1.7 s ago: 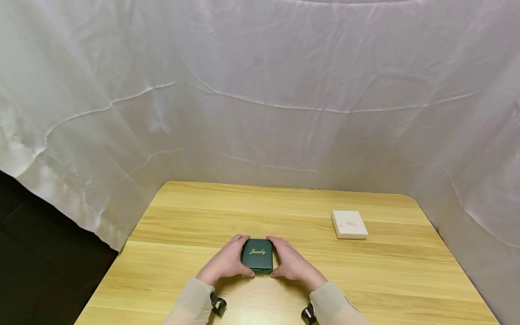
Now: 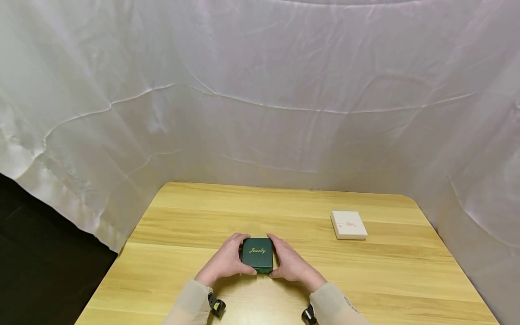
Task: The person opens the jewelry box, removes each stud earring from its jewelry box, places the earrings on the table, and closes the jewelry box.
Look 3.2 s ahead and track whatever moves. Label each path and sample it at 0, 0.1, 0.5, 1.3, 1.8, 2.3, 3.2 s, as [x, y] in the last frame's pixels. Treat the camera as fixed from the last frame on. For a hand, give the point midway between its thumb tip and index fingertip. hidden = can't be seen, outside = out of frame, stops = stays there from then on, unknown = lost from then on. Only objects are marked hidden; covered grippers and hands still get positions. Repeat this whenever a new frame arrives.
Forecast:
green jewelry box lid with gold lettering: [258, 252] [258, 252] [258, 252] [254, 248] [244, 241] [230, 226] [226, 220]
left hand: [255, 253] [255, 253] [255, 252] [252, 249] [242, 242] [227, 228] [224, 222]

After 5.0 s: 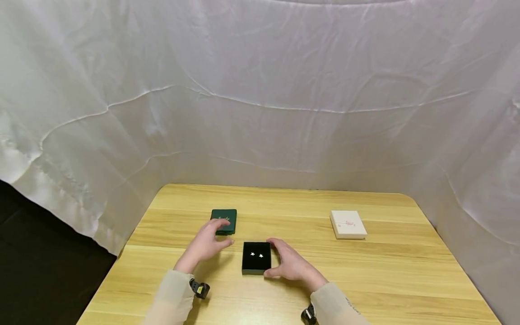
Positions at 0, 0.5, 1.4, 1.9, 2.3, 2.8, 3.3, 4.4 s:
star stud earring: [253, 255] [253, 255] [253, 255] [253, 255] [252, 254] [252, 255] [252, 257] [233, 250]
left hand: [233, 232] [248, 247] [254, 255] [255, 255] [255, 255] [254, 255] [254, 257] [234, 250]

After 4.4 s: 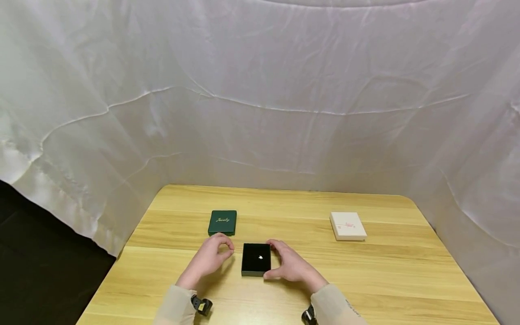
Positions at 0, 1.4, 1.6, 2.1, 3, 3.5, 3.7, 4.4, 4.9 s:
star stud earring: [233, 252] [201, 248] [201, 248] [200, 248] [195, 249] stops
left hand: [234, 252] [201, 249] [201, 250] [201, 250] [245, 253] [260, 254] [262, 255] [263, 258] [263, 259]

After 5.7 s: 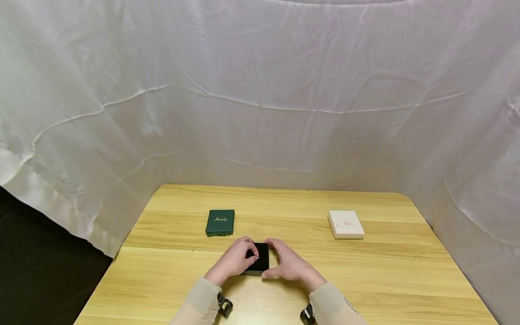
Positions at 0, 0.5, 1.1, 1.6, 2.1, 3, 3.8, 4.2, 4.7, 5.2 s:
star stud earring: [258, 258] [257, 259] [256, 258] [244, 253] [220, 249] [188, 251] [188, 250] [189, 250] [189, 251] hidden
left hand: [259, 258] [258, 259] [257, 259] [246, 252] [222, 249] [188, 250] [189, 252] [190, 251] [191, 248] [199, 235]

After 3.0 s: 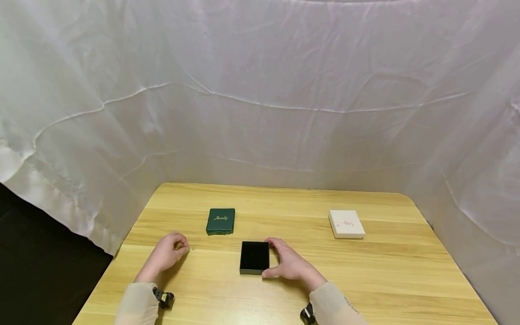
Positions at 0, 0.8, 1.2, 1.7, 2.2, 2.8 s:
left hand: [189, 248] [189, 250] [190, 249] [192, 246] [199, 233] [215, 222]

